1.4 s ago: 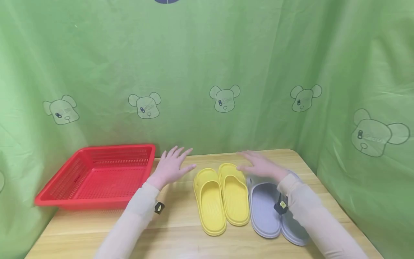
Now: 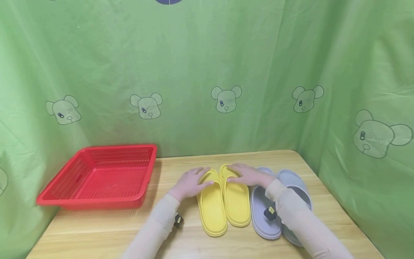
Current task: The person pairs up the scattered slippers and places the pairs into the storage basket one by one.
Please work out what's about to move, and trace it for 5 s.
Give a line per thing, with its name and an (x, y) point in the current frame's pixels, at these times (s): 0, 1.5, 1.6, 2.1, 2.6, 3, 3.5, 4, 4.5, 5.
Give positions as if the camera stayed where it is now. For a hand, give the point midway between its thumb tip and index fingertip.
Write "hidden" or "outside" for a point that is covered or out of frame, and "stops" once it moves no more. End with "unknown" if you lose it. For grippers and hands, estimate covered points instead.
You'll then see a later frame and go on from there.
yellow slipper: (212, 202) (211, 202) (211, 202) (209, 199) (208, 198) (207, 196) (203, 193) (199, 189) (195, 183) (191, 179)
yellow slipper: (236, 195) (235, 194) (235, 194) (234, 190) (234, 187) (234, 186) (234, 184) (234, 180) (233, 175) (233, 172)
left hand: (222, 173) (223, 176) (223, 175) (222, 173) (220, 172) (218, 172) (215, 170) (209, 166) (202, 160) (197, 156)
right hand: (238, 172) (236, 169) (236, 169) (236, 166) (237, 164) (238, 163) (240, 162) (242, 160) (243, 155) (247, 152)

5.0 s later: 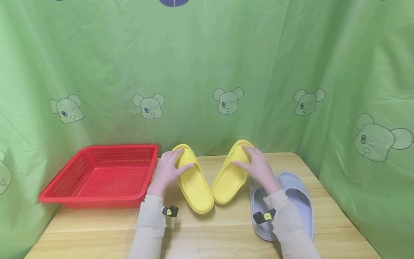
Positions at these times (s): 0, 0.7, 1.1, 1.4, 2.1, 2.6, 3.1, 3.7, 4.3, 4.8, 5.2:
yellow slipper: (192, 179) (187, 171) (185, 168) (185, 167) (181, 163) (182, 161) (187, 161) (192, 161) (197, 161) stops
yellow slipper: (234, 173) (232, 169) (230, 171) (228, 171) (224, 172) (221, 172) (224, 171) (227, 168) (230, 166) stops
left hand: (199, 156) (190, 150) (186, 149) (186, 149) (180, 147) (181, 147) (185, 148) (190, 151) (193, 153) stops

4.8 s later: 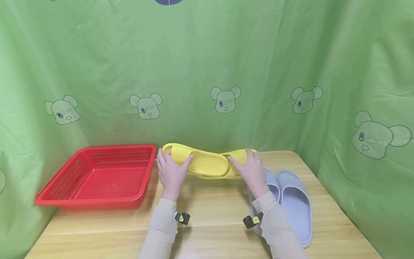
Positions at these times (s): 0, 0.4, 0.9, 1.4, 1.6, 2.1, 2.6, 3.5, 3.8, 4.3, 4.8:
yellow slipper: (229, 165) (230, 164) (230, 163) (230, 162) (230, 162) (230, 161) (228, 160) (219, 163) stops
right hand: (248, 152) (249, 151) (250, 150) (248, 150) (248, 150) (247, 150) (245, 151) (236, 156) (235, 157) (235, 163) (238, 163)

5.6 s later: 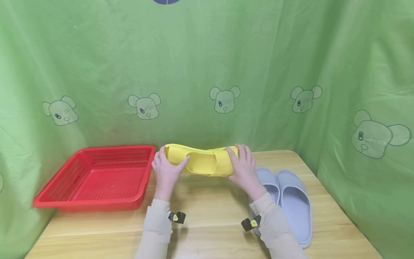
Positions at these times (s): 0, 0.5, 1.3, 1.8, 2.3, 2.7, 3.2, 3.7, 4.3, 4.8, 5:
yellow slipper: (193, 160) (195, 160) (196, 161) (195, 161) (192, 162) (189, 162) (184, 163) (179, 163) (169, 161) (159, 160) (155, 159)
yellow slipper: (215, 163) (215, 162) (213, 164) (213, 164) (209, 165) (207, 166) (203, 168) (198, 168) (190, 164) (181, 160) (177, 159)
left hand: (188, 151) (189, 151) (191, 152) (190, 152) (187, 151) (184, 150) (180, 149) (175, 149) (165, 147) (152, 147) (147, 148)
right hand: (239, 162) (239, 162) (238, 163) (237, 164) (232, 165) (228, 166) (224, 168) (222, 168) (219, 166) stops

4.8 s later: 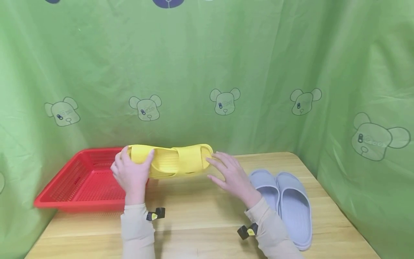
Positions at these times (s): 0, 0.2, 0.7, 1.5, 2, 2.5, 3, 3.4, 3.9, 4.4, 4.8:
yellow slipper: (160, 160) (155, 160) (146, 160) (134, 160) (126, 159) (117, 157) (106, 154) (98, 153) (88, 150) (84, 146) (84, 147)
yellow slipper: (181, 161) (177, 160) (168, 159) (158, 158) (150, 157) (142, 156) (132, 154) (125, 153) (117, 151) (112, 149) (112, 150)
left hand: (152, 148) (148, 149) (136, 150) (125, 151) (116, 149) (106, 146) (95, 141) (86, 139) (78, 135) (76, 131) (79, 130)
right hand: (217, 167) (216, 169) (213, 170) (202, 181) (195, 188) (186, 195) (174, 200) (168, 201) (161, 199) (154, 197) (149, 199)

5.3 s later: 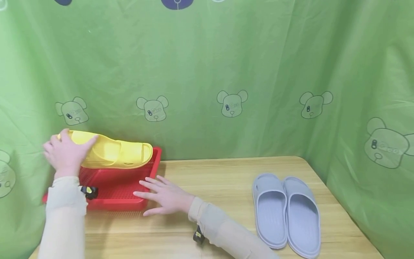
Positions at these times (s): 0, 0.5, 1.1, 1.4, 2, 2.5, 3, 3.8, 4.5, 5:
yellow slipper: (97, 149) (102, 153) (106, 157) (108, 160) (109, 161) (110, 161) (111, 161) (112, 161) (111, 163) (110, 165)
yellow slipper: (122, 154) (124, 161) (127, 166) (128, 168) (129, 169) stops
left hand: (95, 134) (101, 139) (109, 142) (112, 144) (114, 145) (115, 143) (115, 143) (111, 140) (109, 143) (105, 145)

